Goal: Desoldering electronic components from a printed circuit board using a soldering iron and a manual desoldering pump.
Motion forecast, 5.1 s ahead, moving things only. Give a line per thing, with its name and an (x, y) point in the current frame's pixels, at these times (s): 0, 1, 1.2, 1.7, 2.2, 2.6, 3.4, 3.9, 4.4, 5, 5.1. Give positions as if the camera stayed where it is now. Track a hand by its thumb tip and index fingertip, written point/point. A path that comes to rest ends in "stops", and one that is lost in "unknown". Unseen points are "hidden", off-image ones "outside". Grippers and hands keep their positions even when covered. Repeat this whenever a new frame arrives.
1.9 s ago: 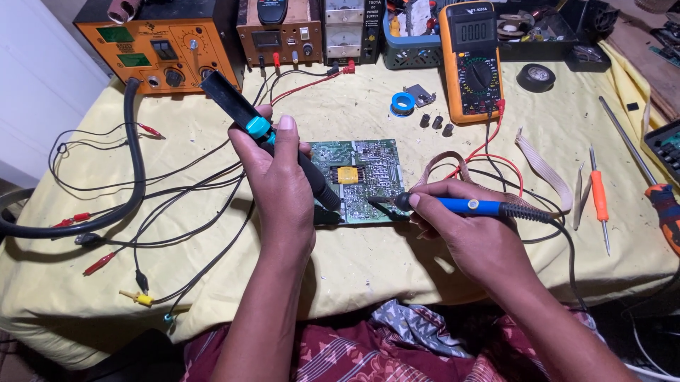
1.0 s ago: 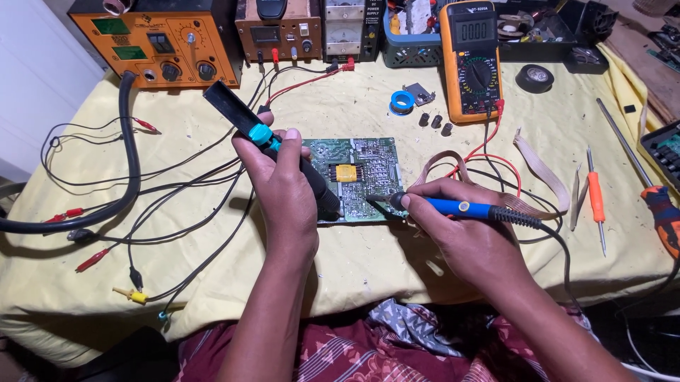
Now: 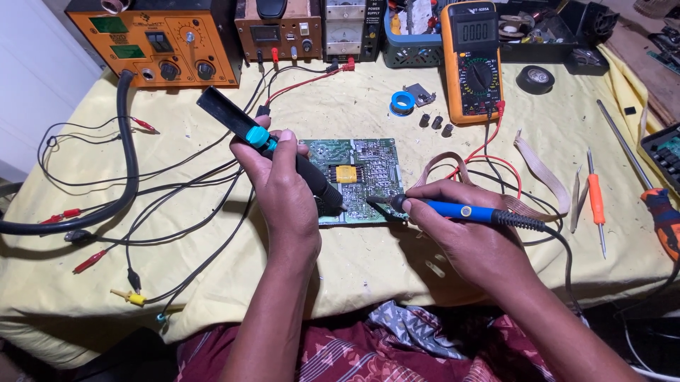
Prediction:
black and teal desoldering pump: (274, 151) (269, 156) (269, 157) (281, 153) (290, 153) (294, 151) (264, 143) (247, 159) (264, 151) (270, 173) (268, 176)
blue soldering iron: (454, 210) (455, 210) (455, 210) (455, 211) (454, 210) (455, 210) (526, 205) (523, 214) (529, 216) (535, 218) (535, 218)
left hand: (283, 136)/(266, 122) (264, 137)/(255, 135) (259, 138)/(259, 146) (280, 137)/(275, 135) (290, 136)/(281, 130) (297, 134)/(289, 129) (174, 93)/(265, 118) (215, 129)/(224, 123) (239, 114)/(241, 117) (180, 108)/(261, 140) (191, 110)/(259, 143)
right hand: (410, 204)/(405, 203) (410, 204)/(405, 204) (410, 205)/(405, 202) (410, 204)/(405, 203) (411, 204)/(405, 203) (410, 204)/(406, 203) (487, 179)/(484, 178) (486, 190)/(477, 183) (491, 191)/(486, 183) (498, 192)/(493, 183) (498, 192)/(493, 182)

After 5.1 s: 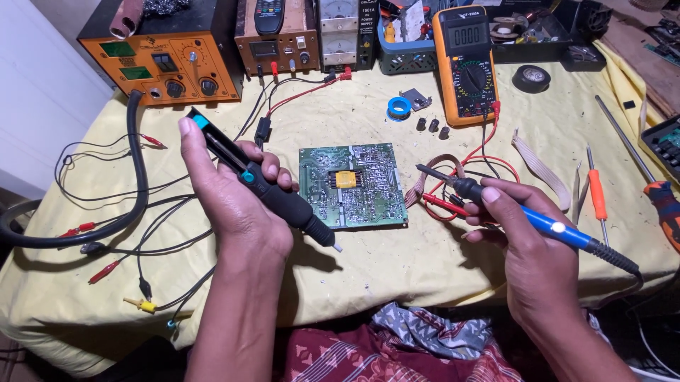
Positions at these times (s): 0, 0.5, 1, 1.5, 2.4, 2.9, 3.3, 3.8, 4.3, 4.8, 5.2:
black and teal desoldering pump: (262, 185) (270, 158) (363, 185) (446, 210) (423, 178) (424, 197) (417, 186) (428, 183) (402, 183) (345, 194) (328, 177)
blue soldering iron: (526, 215) (527, 215) (540, 183) (521, 164) (479, 169) (503, 135) (478, 158) (490, 154) (506, 122) (550, 139) (550, 145)
left hand: (187, 126)/(253, 154) (250, 118)/(251, 124) (388, 163)/(372, 129) (467, 213)/(473, 175) (443, 184)/(430, 131) (449, 194)/(440, 150) (438, 187)/(423, 132) (451, 188)/(443, 141) (428, 167)/(433, 156) (300, 112)/(352, 178) (309, 136)/(333, 137)
right hand: (488, 190)/(484, 182) (489, 189)/(486, 180) (503, 155)/(500, 143) (496, 143)/(481, 118) (449, 137)/(453, 113) (458, 129)/(465, 97) (435, 146)/(439, 123) (450, 142)/(460, 114) (479, 92)/(478, 81) (518, 128)/(526, 106) (515, 135)/(522, 113)

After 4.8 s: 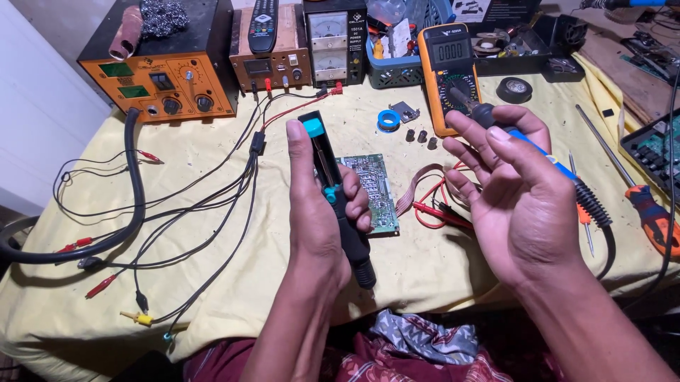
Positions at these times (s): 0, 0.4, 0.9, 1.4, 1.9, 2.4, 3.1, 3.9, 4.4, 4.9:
black and teal desoldering pump: (337, 202) (321, 186) (282, 185) (288, 232) (284, 234) (289, 226) (291, 219) (290, 210) (294, 205) (294, 204)
blue soldering iron: (526, 146) (526, 152) (537, 173) (492, 215) (475, 224) (476, 219) (468, 213) (466, 205) stops
green and brown circuit board with ribbon cable: (355, 194) (355, 194) (355, 194) (341, 196) (342, 193) (344, 188) (343, 184) (346, 179) stops
left hand: (292, 126)/(343, 187) (301, 148)/(325, 148) (300, 163)/(291, 156) (317, 218)/(293, 221) (318, 217)/(304, 228) (317, 204)/(306, 210) (316, 200)/(310, 204) (313, 190)/(309, 199) (315, 186)/(311, 190) (315, 187)/(311, 189)
right hand: (495, 137)/(503, 117) (494, 143)/(500, 124) (522, 149)/(493, 133) (466, 192)/(448, 178) (444, 209)/(438, 186) (442, 205)/(429, 200) (435, 202)/(419, 196) (430, 197)/(416, 194) stops

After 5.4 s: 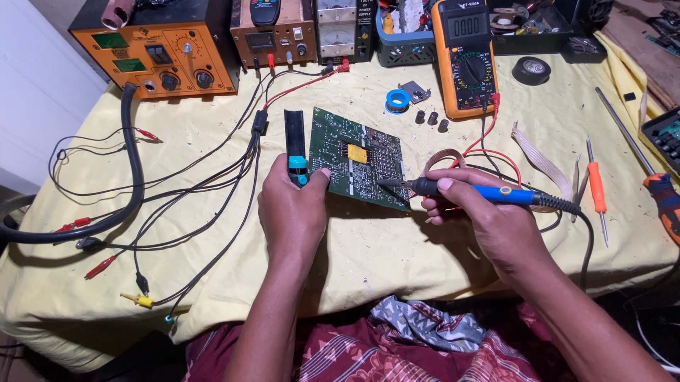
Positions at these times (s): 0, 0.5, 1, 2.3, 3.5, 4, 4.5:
black and teal desoldering pump: (300, 186) (301, 185) (296, 189) (288, 223) hidden hidden (286, 230)
blue soldering iron: (480, 192) (486, 201) (488, 198) outside (655, 19) (636, 19) (636, 19)
green and brown circuit board with ribbon cable: (358, 158) (359, 158) (357, 162) (353, 169) hidden hidden (354, 189)
left hand: (322, 168)/(317, 171) (323, 167)/(318, 171) (319, 172)/(314, 178) (313, 198)/(306, 210) unknown
right hand: (442, 182)/(427, 177) (449, 184)/(433, 177) (451, 185)/(451, 188) outside outside/(629, 36) (655, 22)/(612, 44) (642, 36)/(602, 56)

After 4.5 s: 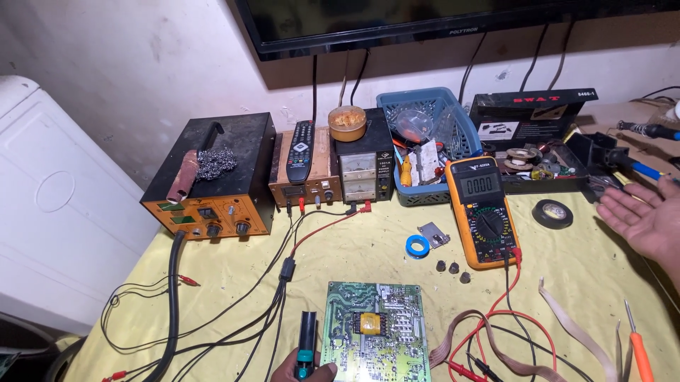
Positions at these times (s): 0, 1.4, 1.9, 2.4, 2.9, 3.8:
black and teal desoldering pump: (305, 366) (518, 315) (551, 321) (545, 324) (553, 326) (553, 326)
green and brown circuit board with ribbon cable: (374, 331) (376, 333) (376, 330) (380, 319) (388, 325) (378, 326)
left hand: (339, 361)/(323, 365) outside/(339, 332) (356, 373)/(343, 335) (347, 318)/(343, 307) (341, 292)/(346, 296) (335, 306)/(323, 290)
right hand: (664, 178)/(625, 187) (505, 352)/(523, 324) (551, 356)/(559, 332) (532, 352)/(537, 321) (455, 335)/(444, 312) (642, 349)/(649, 340)

